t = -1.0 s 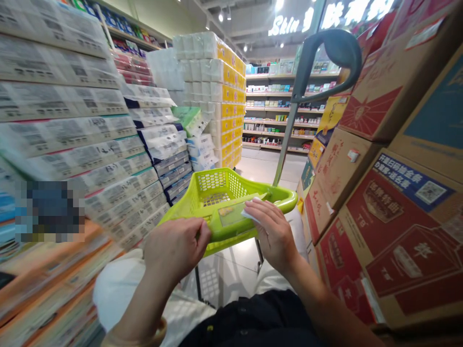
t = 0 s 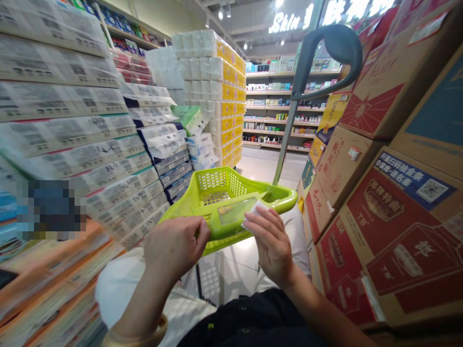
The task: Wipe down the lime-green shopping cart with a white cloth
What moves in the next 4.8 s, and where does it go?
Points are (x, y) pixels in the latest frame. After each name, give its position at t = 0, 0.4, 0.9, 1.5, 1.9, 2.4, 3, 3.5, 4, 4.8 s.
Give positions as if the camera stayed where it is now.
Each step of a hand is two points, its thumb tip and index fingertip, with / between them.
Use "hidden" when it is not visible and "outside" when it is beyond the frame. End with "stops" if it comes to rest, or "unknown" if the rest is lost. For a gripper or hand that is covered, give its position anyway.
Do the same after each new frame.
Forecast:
white cloth: (256, 211) (249, 215) (236, 208) (239, 203) (240, 200) (257, 207) (273, 207) (254, 211) stops
left hand: (205, 223)/(196, 240) (206, 222)/(197, 239) (209, 222)/(200, 238) (208, 222)/(199, 239) (208, 222)/(198, 240) (201, 221)/(192, 239) (182, 218)/(177, 231) (199, 198)/(202, 190) (223, 205)/(226, 197) (211, 209)/(217, 200)
right hand: (259, 229)/(246, 222) (255, 233)/(240, 226) (235, 231)/(216, 227) (224, 207)/(213, 207) (244, 200)/(233, 199) (255, 207)/(247, 200) (271, 211)/(261, 203) (256, 215)/(244, 209) (250, 219)/(240, 213) (252, 223)/(242, 216)

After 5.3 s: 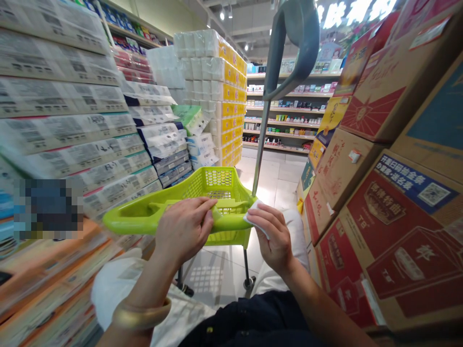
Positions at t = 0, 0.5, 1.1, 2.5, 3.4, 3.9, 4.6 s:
white cloth: (255, 214) (260, 214) (259, 211) (225, 220) (226, 219) (233, 216) (238, 219)
right hand: (256, 225)/(246, 218) (261, 218)/(251, 211) (260, 214)/(249, 209) (229, 223)/(219, 221) (231, 222)/(221, 220) (233, 230)/(220, 227) (243, 222)/(232, 221)

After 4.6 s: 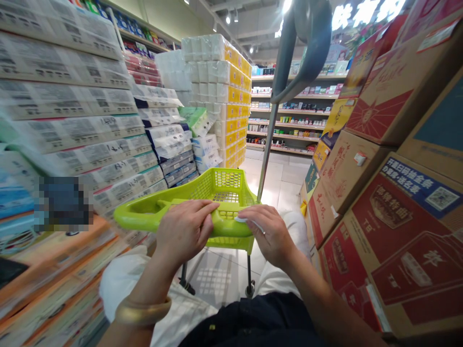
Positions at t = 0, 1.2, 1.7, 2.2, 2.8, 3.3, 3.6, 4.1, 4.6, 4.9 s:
lime-green shopping cart: (220, 200) (224, 205) (225, 205) (228, 204) (238, 202) (239, 200) (236, 200) (232, 199) (227, 196) (220, 195)
white cloth: (242, 219) (251, 224) (255, 225) (259, 228) (265, 216) (256, 210) (256, 194) (248, 204) (248, 186) (253, 168)
left hand: (212, 215)/(218, 206) (211, 216)/(214, 206) (256, 239)/(243, 243) (251, 242)/(237, 247) (242, 238)/(228, 245) (235, 240)/(223, 247) (234, 242)/(221, 249) (233, 243)/(220, 249) (230, 243)/(220, 249) (235, 227)/(237, 198)
right hand: (247, 222)/(236, 220) (259, 231)/(246, 228) (265, 234)/(253, 231) (271, 236)/(257, 233) (272, 218)/(262, 210) (252, 213)/(249, 197) (253, 201)/(249, 185) (243, 217)/(237, 208) (244, 197)/(235, 188) (251, 176)/(258, 150)

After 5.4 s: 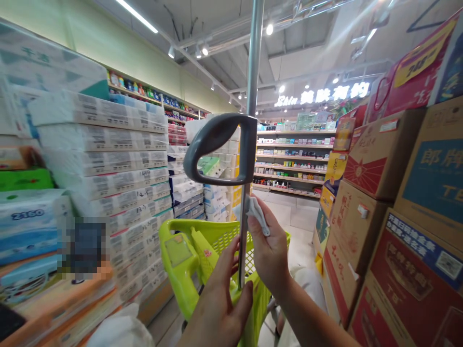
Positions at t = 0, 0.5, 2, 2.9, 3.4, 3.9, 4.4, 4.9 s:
white cloth: (257, 214) (244, 223) (205, 136) (245, 152) (226, 134) (249, 155) (246, 191) (241, 210)
left hand: (247, 282)/(238, 241) (238, 260)/(231, 216) (199, 217)/(187, 167) (196, 212)/(188, 168) (198, 214)/(186, 169) (197, 217)/(188, 169) (208, 219)/(197, 180) (234, 243)/(222, 218)
right hand: (251, 220)/(251, 200) (244, 227)/(241, 209) (205, 164)/(173, 149) (245, 159)/(231, 140) (226, 156)/(201, 139) (249, 158)/(239, 144) (240, 190)/(235, 183) (235, 208)/(230, 205)

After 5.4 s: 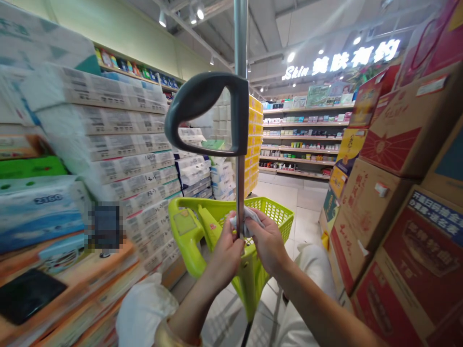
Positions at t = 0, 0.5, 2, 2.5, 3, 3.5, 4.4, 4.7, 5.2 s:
lime-green shopping cart: (237, 231) (238, 233) (232, 239) (234, 243) stops
white cloth: (247, 219) (235, 245) (211, 261) (213, 269) (219, 264) (219, 267) (213, 276) (213, 275) (221, 262)
left hand: (246, 239)/(239, 207) (227, 245)/(232, 223) (207, 253)/(203, 248) (207, 259)/(199, 260) (206, 261)/(198, 258) (206, 262)/(197, 258) (202, 259)/(196, 255) stops
right hand: (244, 215)/(237, 213) (228, 245)/(218, 239) (216, 266)/(203, 260) (205, 291)/(211, 243) (215, 267)/(213, 249) (213, 275)/(207, 260) (220, 278)/(203, 262) (218, 276)/(203, 260) (219, 281)/(207, 259)

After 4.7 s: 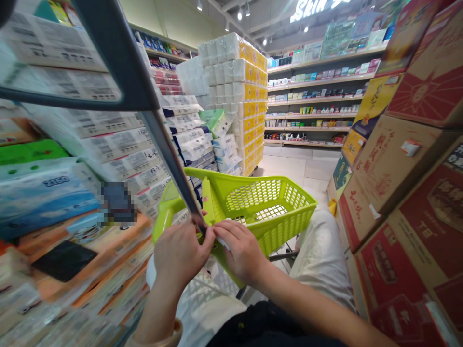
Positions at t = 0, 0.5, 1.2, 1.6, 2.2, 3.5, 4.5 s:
white cloth: (221, 241) (228, 229) (236, 231) (229, 235) (240, 229) (246, 228) (248, 227)
left hand: (208, 226)/(202, 222) (207, 227)/(200, 224) (210, 226)/(200, 230) stops
right hand: (226, 242)/(210, 229) (227, 245)/(213, 227) (240, 238)/(225, 225) (232, 241)/(218, 227) (241, 238)/(226, 226) (248, 236)/(234, 223) (251, 235)/(237, 223)

